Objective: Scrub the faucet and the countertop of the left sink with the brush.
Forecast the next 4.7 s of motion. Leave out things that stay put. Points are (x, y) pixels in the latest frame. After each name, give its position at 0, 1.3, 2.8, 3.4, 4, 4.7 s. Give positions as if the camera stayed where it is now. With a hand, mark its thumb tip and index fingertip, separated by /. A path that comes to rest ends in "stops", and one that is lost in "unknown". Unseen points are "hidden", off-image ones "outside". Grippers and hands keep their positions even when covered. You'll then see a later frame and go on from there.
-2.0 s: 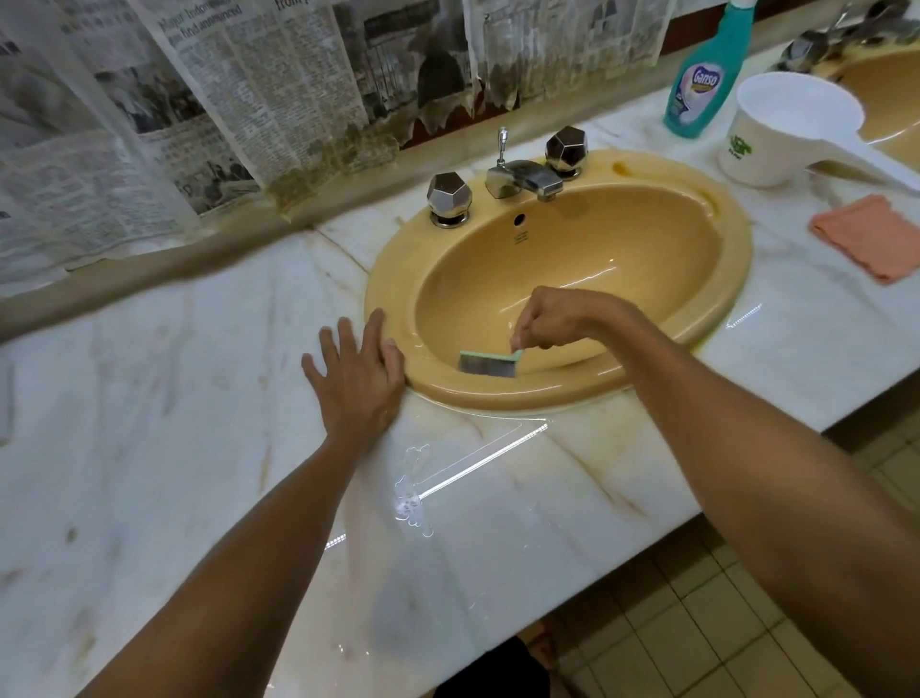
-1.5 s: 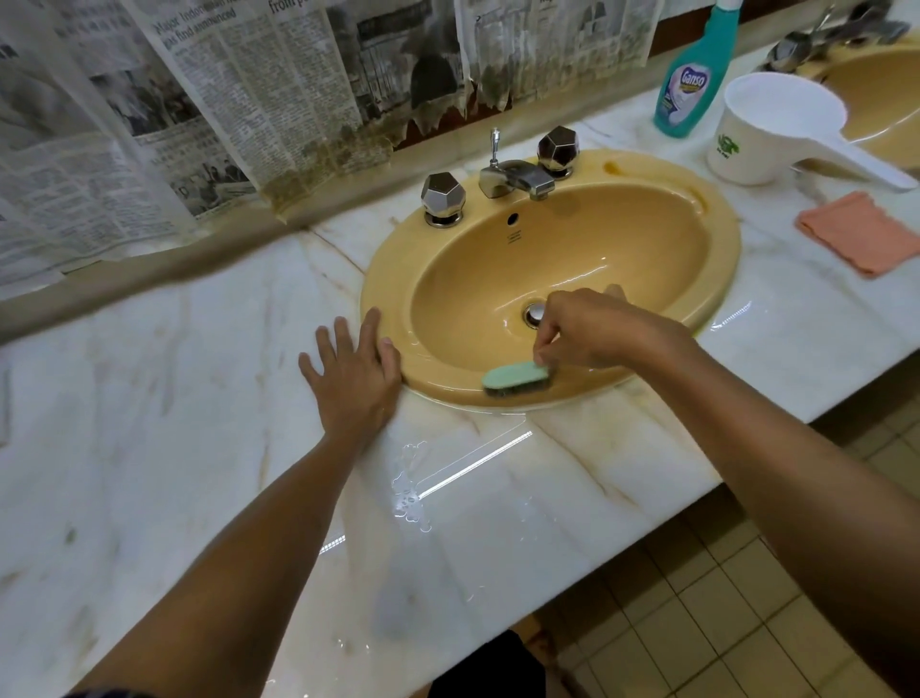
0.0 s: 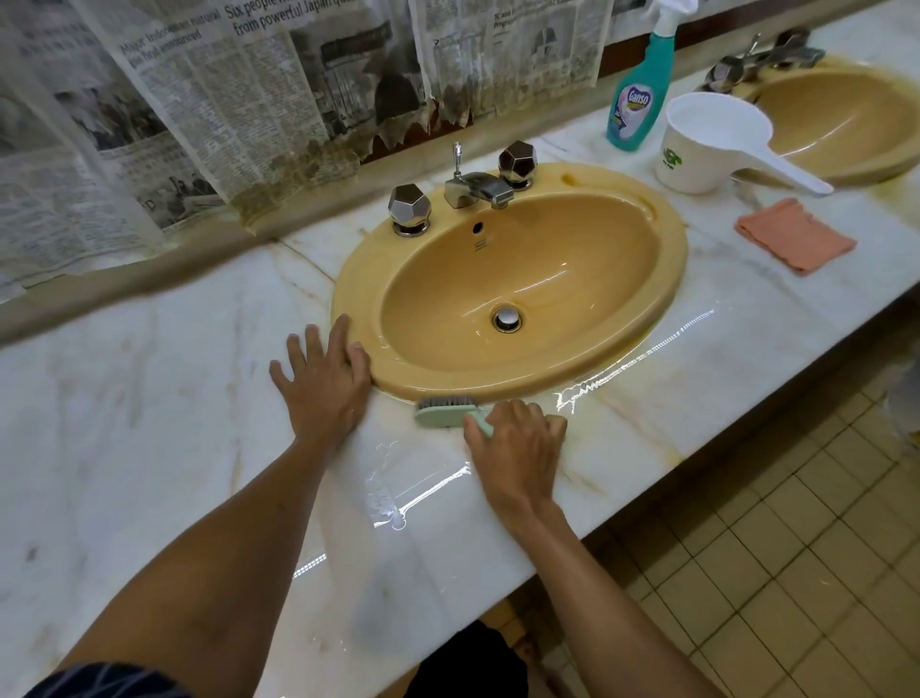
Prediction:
mint green scrub brush: (463, 414) (474, 357) (531, 345) (482, 360) (544, 351) (516, 414)
right hand: (474, 424)/(491, 435) (478, 347)/(481, 348) (543, 320)/(540, 332) (490, 345)/(490, 352) (563, 333)/(563, 317) (528, 410)/(538, 405)

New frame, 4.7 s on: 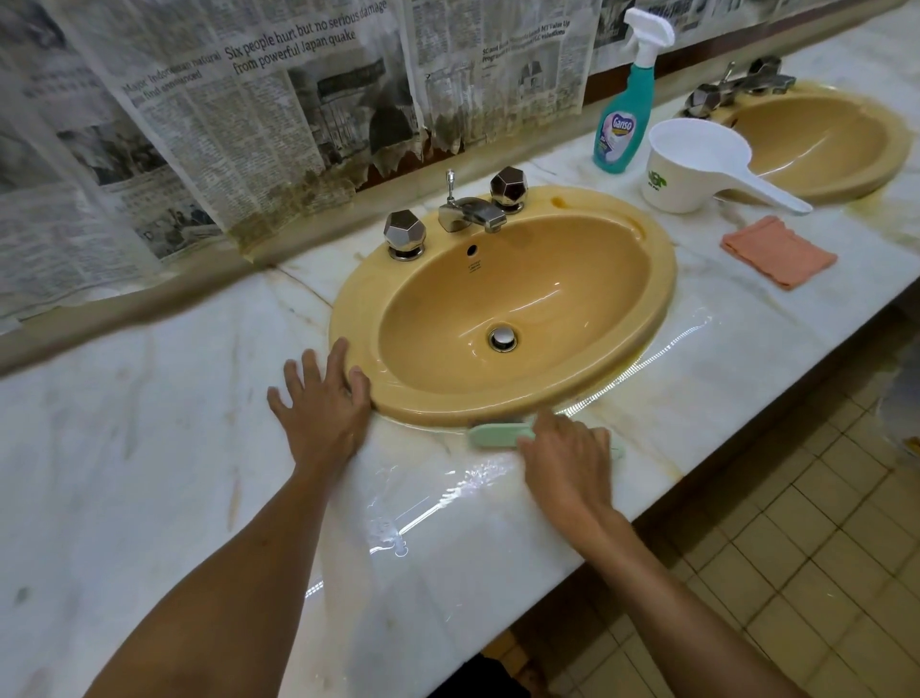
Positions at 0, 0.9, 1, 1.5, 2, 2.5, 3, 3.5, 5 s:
mint green scrub brush: (516, 435) (560, 384) (518, 400) (541, 373) (584, 348) (539, 359) (491, 372) (545, 355) (542, 356)
left hand: (352, 370)/(338, 345) (351, 371)/(338, 345) (350, 371)/(338, 345) (350, 371)/(338, 344) (350, 371)/(337, 345) (349, 369)/(334, 344) (397, 356)/(366, 338) (418, 390)/(401, 359) (418, 385)/(414, 380)
right hand: (528, 431)/(538, 425) (571, 377)/(578, 374) (531, 389)/(536, 381) (555, 356)/(550, 343) (589, 333)/(592, 324) (536, 345)/(559, 344) (499, 363)/(515, 363) (541, 343)/(558, 341) (539, 347)/(559, 343)

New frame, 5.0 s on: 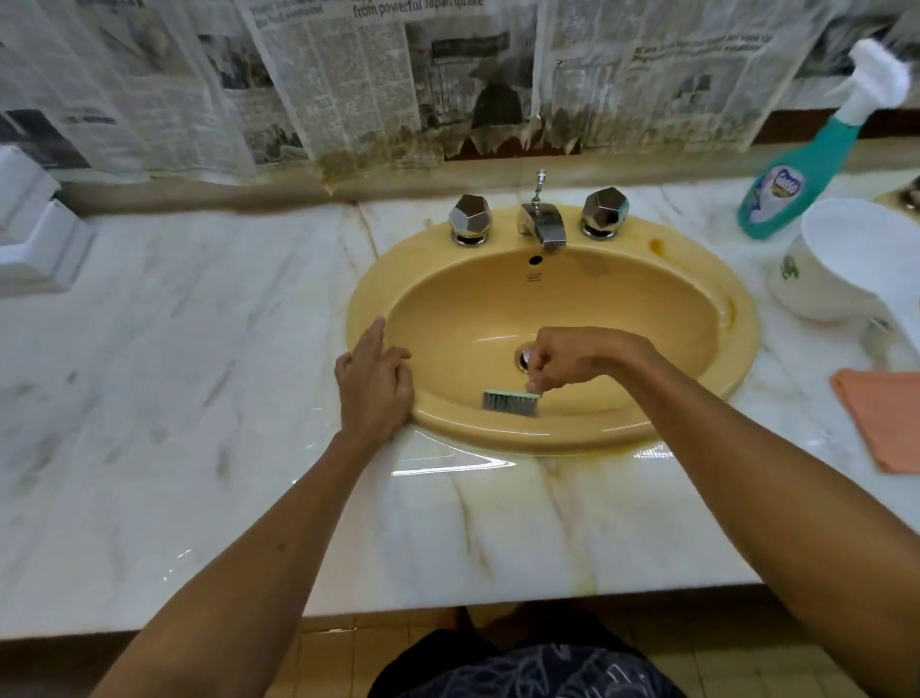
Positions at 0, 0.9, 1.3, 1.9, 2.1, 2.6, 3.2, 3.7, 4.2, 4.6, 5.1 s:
mint green scrub brush: (523, 400) (557, 405) (514, 416) (487, 414) (484, 411) (486, 403) (428, 442) (479, 460) (583, 472) (582, 471) (530, 434)
left hand: (399, 367)/(408, 360) (398, 371)/(415, 371) (399, 371)/(416, 374) (403, 374)/(417, 378) (378, 357)/(393, 352) (384, 358)/(396, 349) stops
right hand: (527, 389)/(545, 395) (558, 396)/(578, 393) (528, 410)/(547, 408) (512, 422)/(510, 420) (504, 408)/(507, 397) (505, 391)/(506, 395) (432, 444)/(454, 452) (479, 470)/(505, 495) (583, 472)/(606, 495) (585, 465)/(612, 488) (526, 435)/(549, 433)

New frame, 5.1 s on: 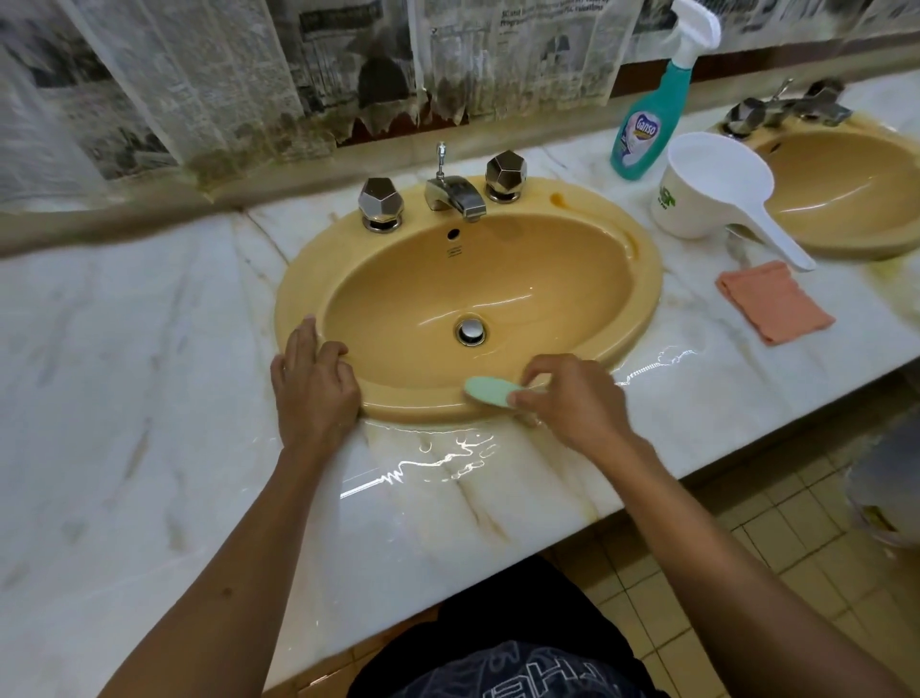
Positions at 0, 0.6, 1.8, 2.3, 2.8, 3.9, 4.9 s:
mint green scrub brush: (507, 394) (534, 374) (534, 355) (545, 349) (478, 372) (524, 364) (618, 404)
left hand: (335, 365)/(342, 358) (335, 364)/(341, 357) (336, 365)/(342, 359) (336, 365)/(342, 360) (337, 365)/(343, 358) (338, 361)/(343, 351) (472, 362)/(481, 367)
right hand: (504, 396)/(524, 388) (538, 373)/(553, 362) (535, 340)/(541, 340) (541, 325)/(534, 321) (491, 355)/(495, 349) (530, 345)/(533, 343) (632, 412)/(636, 405)

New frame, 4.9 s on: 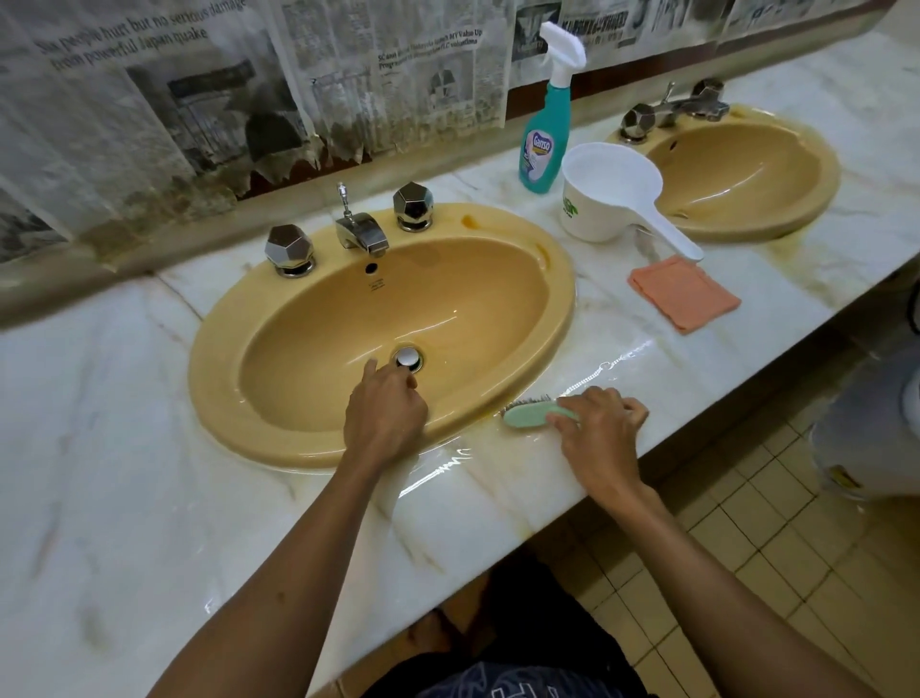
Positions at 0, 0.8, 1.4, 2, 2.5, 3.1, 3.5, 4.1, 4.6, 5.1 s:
mint green scrub brush: (543, 413) (551, 383) (521, 374) (517, 334) (492, 352) (486, 356) (495, 351) (485, 373) (492, 398) (546, 386)
left hand: (393, 394)/(406, 397) (401, 391)/(399, 378) (402, 397)/(391, 373) (391, 397)/(381, 379) (386, 389)/(384, 384) (385, 389)/(387, 382) (388, 389)/(390, 383) (393, 390)/(402, 390) (403, 385)/(411, 392) (421, 382)/(430, 385)
right hand: (558, 419)/(560, 412) (563, 377)/(574, 381) (531, 362)/(528, 367) (513, 308)/(509, 306) (491, 342)/(502, 338) (491, 340)/(495, 348) (496, 330)/(499, 336) (498, 352)/(496, 358) (511, 386)/(506, 395) (553, 403)/(544, 386)

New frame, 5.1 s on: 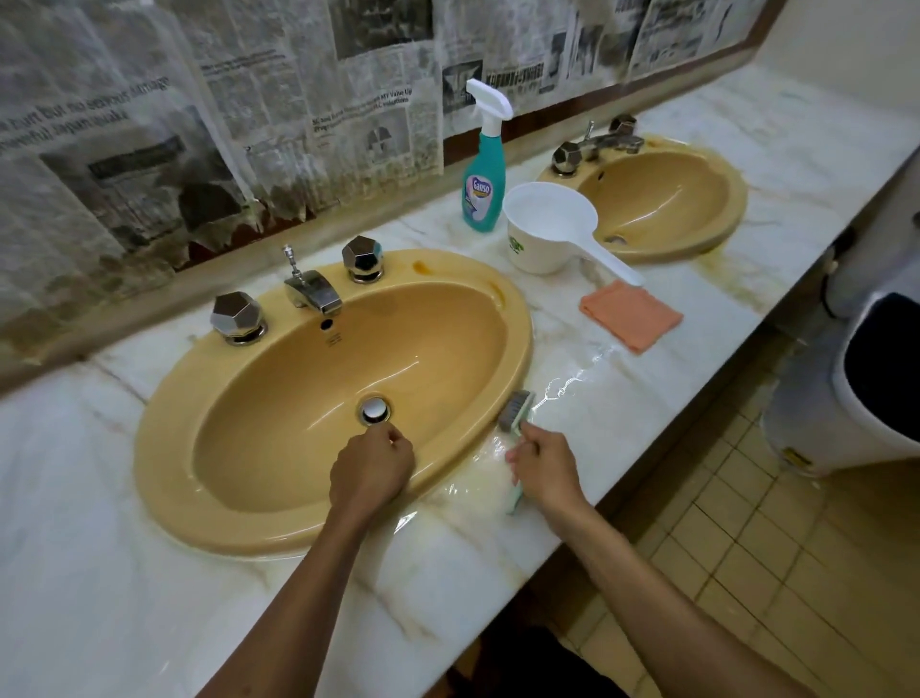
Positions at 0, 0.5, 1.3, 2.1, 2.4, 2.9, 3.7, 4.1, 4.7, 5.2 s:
mint green scrub brush: (517, 425) (462, 444) (462, 403) (458, 402) (470, 389) (471, 386) (480, 425) (524, 417) (544, 377) (552, 327)
left hand: (392, 439)/(401, 440) (390, 439)/(398, 444) (388, 438)/(391, 440) (371, 440)/(372, 440) (364, 444)/(366, 445) (364, 444)/(370, 446) (379, 438)/(383, 439) (383, 436)/(390, 443) (394, 436)/(402, 440) (464, 376)/(467, 380)
right hand: (527, 441)/(515, 424) (492, 468)/(470, 425) (463, 407)/(478, 392) (463, 388)/(464, 379) (471, 376)/(470, 375) (473, 370)/(480, 374) (506, 435)/(482, 415) (533, 434)/(518, 437) (549, 388)/(550, 408) (560, 340)/(559, 358)

